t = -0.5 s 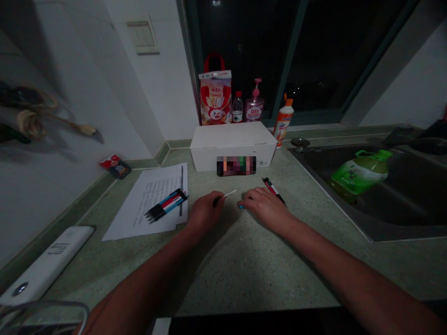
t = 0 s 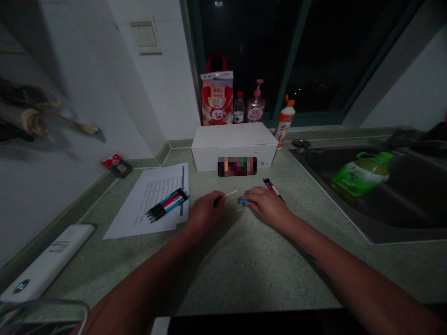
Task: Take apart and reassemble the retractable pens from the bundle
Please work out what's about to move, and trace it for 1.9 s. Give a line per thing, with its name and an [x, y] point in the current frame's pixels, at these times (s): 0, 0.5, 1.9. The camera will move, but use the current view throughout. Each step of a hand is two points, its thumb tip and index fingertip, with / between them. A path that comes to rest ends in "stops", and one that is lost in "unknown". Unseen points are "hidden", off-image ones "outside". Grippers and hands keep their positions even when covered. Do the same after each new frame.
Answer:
thin white pen refill: [230, 195] [235, 197] [241, 214]
left hand: [223, 199]/[226, 200] [226, 201]/[229, 201] [228, 207]/[231, 209]
right hand: [246, 204]/[239, 201] [245, 199]/[240, 194] [253, 212]/[253, 213]

